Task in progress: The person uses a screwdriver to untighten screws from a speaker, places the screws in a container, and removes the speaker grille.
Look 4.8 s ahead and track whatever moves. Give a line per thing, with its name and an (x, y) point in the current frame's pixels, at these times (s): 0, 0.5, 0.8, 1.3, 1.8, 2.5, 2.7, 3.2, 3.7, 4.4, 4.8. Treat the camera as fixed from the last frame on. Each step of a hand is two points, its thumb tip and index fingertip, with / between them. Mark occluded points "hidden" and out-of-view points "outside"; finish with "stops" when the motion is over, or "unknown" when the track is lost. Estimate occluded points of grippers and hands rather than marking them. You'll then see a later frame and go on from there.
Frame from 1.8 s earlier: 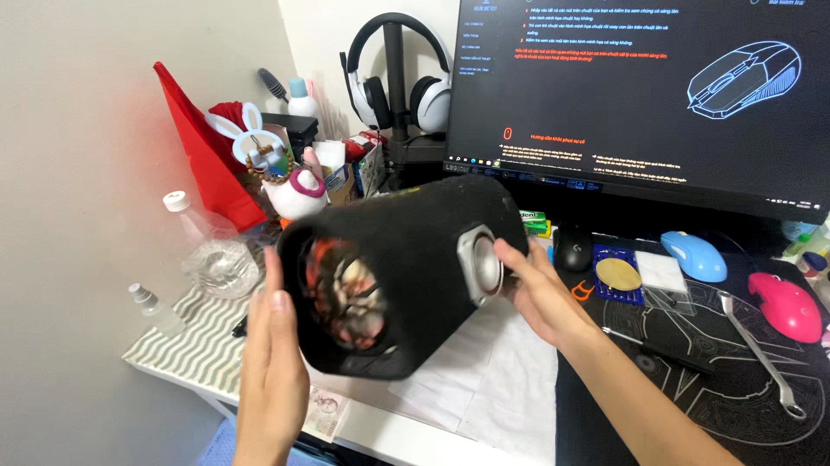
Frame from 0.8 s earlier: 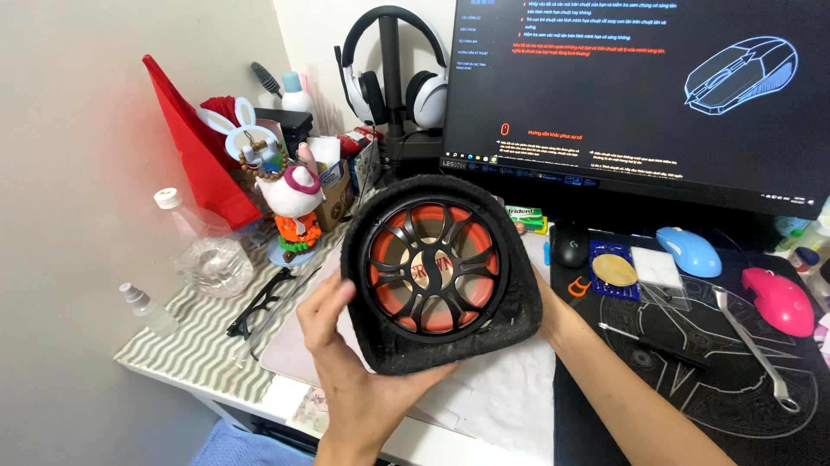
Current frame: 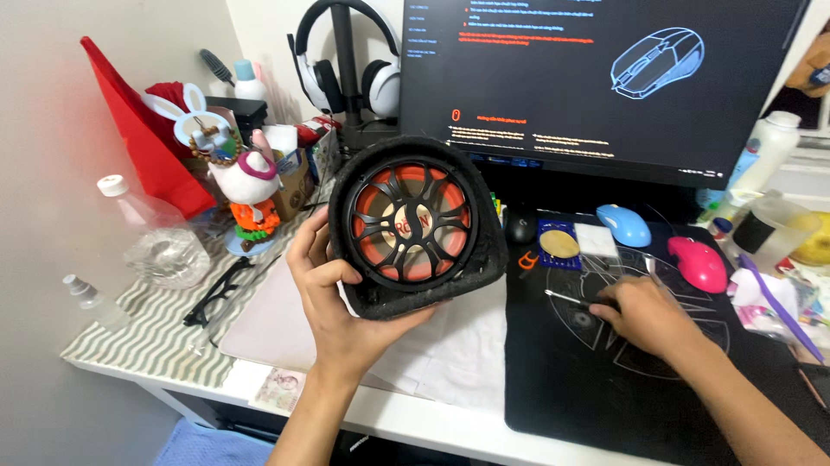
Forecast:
black Crown tube speaker: (415, 228) (450, 242) (451, 245) (461, 244) (460, 245) (458, 245) (456, 251) (446, 268) (463, 268) (448, 251) (392, 206)
black-handled screwdriver: (590, 306) (625, 318) (579, 320) (563, 310) (554, 299) (559, 297) (544, 301) (589, 332) (691, 297) (562, 285) (479, 212)
left hand: (434, 300)/(359, 272) (466, 309)/(395, 282) (473, 307)/(405, 287) (483, 304)/(417, 287) (486, 299)/(414, 290) (498, 304)/(436, 300) (502, 307)/(444, 303) (518, 331)/(480, 333) (526, 353)/(501, 357) (485, 348)/(400, 283) (379, 273)/(347, 229)
right hand: (587, 311)/(593, 291) (620, 319)/(612, 282) (563, 315)/(549, 283) (546, 301)/(565, 304) (571, 307)/(592, 298) (584, 322)/(592, 323) (594, 312)/(567, 311) (609, 337)/(612, 323) (637, 319)/(643, 311) (547, 282)/(553, 304) (469, 232)/(480, 252)

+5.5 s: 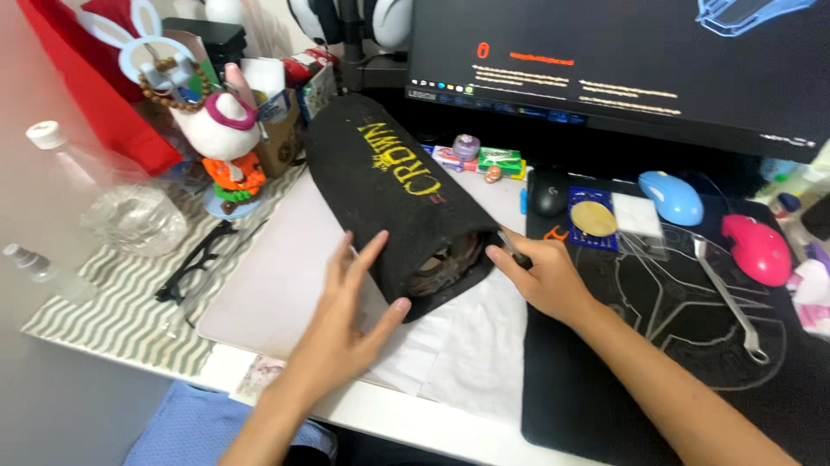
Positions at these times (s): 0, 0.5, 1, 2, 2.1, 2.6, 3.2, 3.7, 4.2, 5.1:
black Crown tube speaker: (396, 201) (415, 222) (408, 213) stops
black-handled screwdriver: (516, 252) (538, 314) (513, 263) (535, 262) (533, 263) (531, 277) (524, 272) (508, 257) (503, 250) (515, 258)
left hand: (401, 302)/(384, 235) (458, 205)/(470, 205) (437, 182)/(441, 190) (425, 191)/(455, 187) stops
right hand: (496, 254)/(506, 245) (528, 316)/(517, 286) (512, 267)/(503, 254) (530, 232)/(516, 255) (525, 235)/(527, 255) (522, 239)/(523, 266) (525, 246)/(530, 269) (512, 248)/(491, 254) (506, 255)/(504, 245) (507, 256)/(499, 261)

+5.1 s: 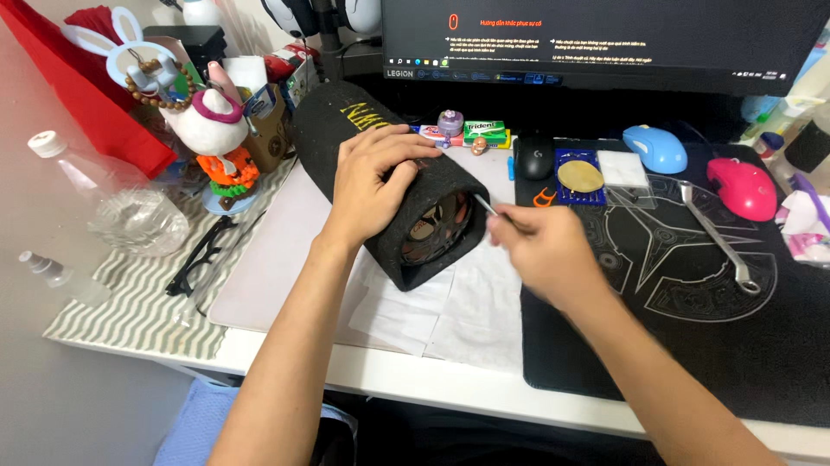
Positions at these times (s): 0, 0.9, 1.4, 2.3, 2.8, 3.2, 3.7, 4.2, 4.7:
black-handled screwdriver: (503, 217) (503, 224) (503, 221) (512, 235) (513, 230) (519, 232) (497, 249) (502, 237) (508, 236)
right hand: (495, 216)/(489, 223) (494, 234)/(492, 205) (493, 226)/(503, 224) (513, 217)/(501, 220) (499, 233)/(514, 202) (512, 243)/(520, 221) (485, 254)/(489, 241) (500, 246)/(496, 232) (511, 241)/(504, 218)

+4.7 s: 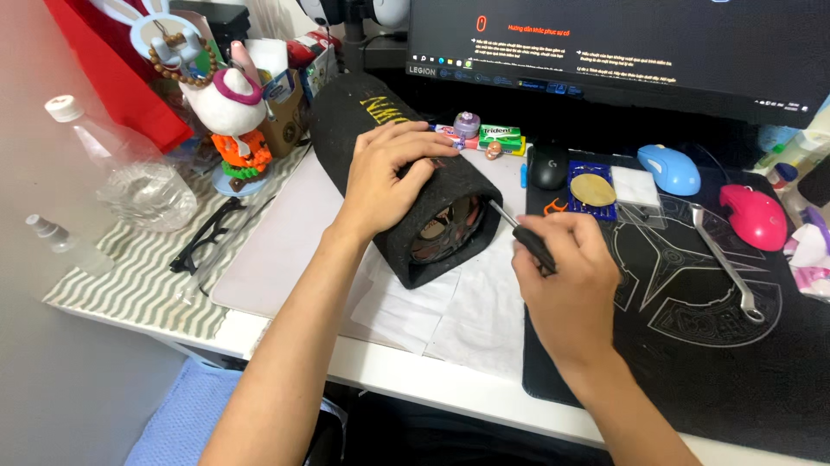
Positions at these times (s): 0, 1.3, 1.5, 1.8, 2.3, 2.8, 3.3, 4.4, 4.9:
black Crown tube speaker: (405, 179) (405, 181) (405, 178) (405, 182) (406, 178) (413, 178) (415, 174) (411, 178) (428, 180)
black-handled screwdriver: (525, 237) (523, 240) (524, 230) (511, 210) (581, 236) (663, 213) (555, 279) (454, 264) (449, 282)
right hand: (528, 242)/(524, 219) (513, 246)/(519, 232) (503, 233)/(515, 234) (489, 204)/(486, 231) (561, 239)/(565, 230) (645, 218)/(653, 216) (553, 295)/(553, 260) (449, 271)/(448, 253) (442, 287)/(444, 265)

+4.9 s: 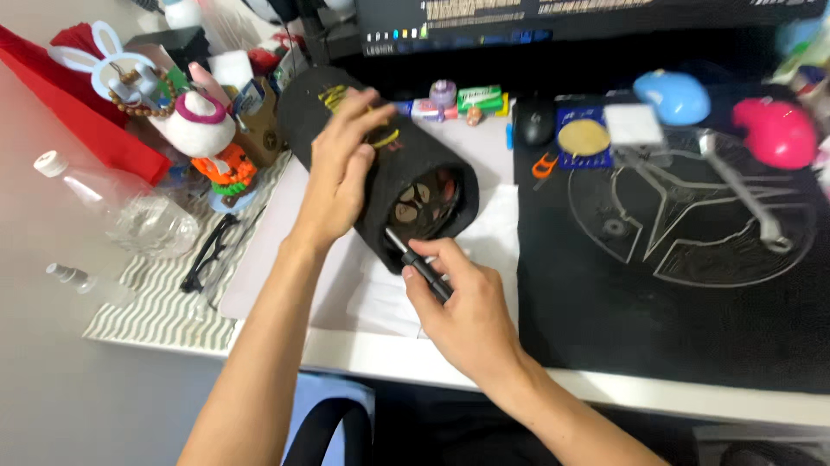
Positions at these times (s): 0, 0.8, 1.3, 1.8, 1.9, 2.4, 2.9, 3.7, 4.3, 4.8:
black Crown tube speaker: (381, 166) (392, 166) (399, 168) (402, 165) (401, 163) (374, 156) (365, 162) stops
black-handled screwdriver: (419, 265) (434, 269) (439, 266) (438, 251) (437, 251) (420, 247) (417, 224) (422, 221) (415, 213) (401, 229)
left hand: (367, 145)/(394, 122) (381, 237)/(369, 209) (387, 239)/(375, 206) (390, 243)/(378, 206) (390, 242)/(377, 205) (388, 222)/(365, 207) (385, 217)/(364, 205) (386, 157)/(414, 139) (384, 155)/(412, 138) (390, 223)/(396, 235)
right hand: (411, 272)/(413, 248) (431, 276)/(423, 243) (441, 275)/(432, 238) (439, 254)/(428, 220) (439, 254)/(428, 221) (416, 251)/(405, 217) (420, 221)/(418, 201) (417, 233)/(410, 192) (417, 217)/(425, 237) (406, 246)/(398, 210)

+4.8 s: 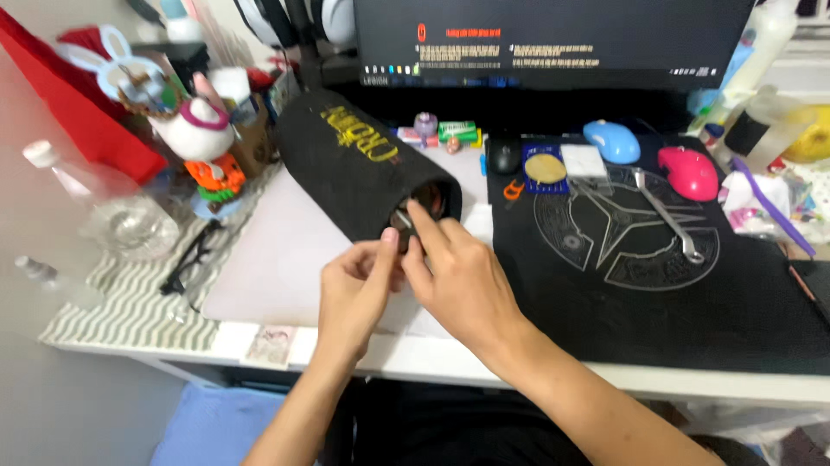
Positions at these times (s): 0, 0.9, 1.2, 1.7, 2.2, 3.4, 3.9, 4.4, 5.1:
black-handled screwdriver: (410, 229) (427, 238) (422, 237) (435, 248) (427, 238) (432, 242) (435, 244) (436, 240) (440, 252)
left hand: (397, 225)/(399, 239) (420, 228)/(436, 218) (425, 226)/(436, 232) (417, 231)/(440, 226) (432, 239)/(440, 241) (423, 233)/(440, 241) (431, 254)/(440, 228) (438, 245)/(439, 238) (433, 249)/(440, 223)
right hand: (415, 244)/(408, 213) (424, 253)/(434, 246) (436, 259)/(430, 234) (433, 276)/(443, 258) (451, 267)/(437, 241) (449, 272)/(447, 247) (450, 266)/(461, 262) (453, 267)/(448, 245) (443, 273)/(463, 240)

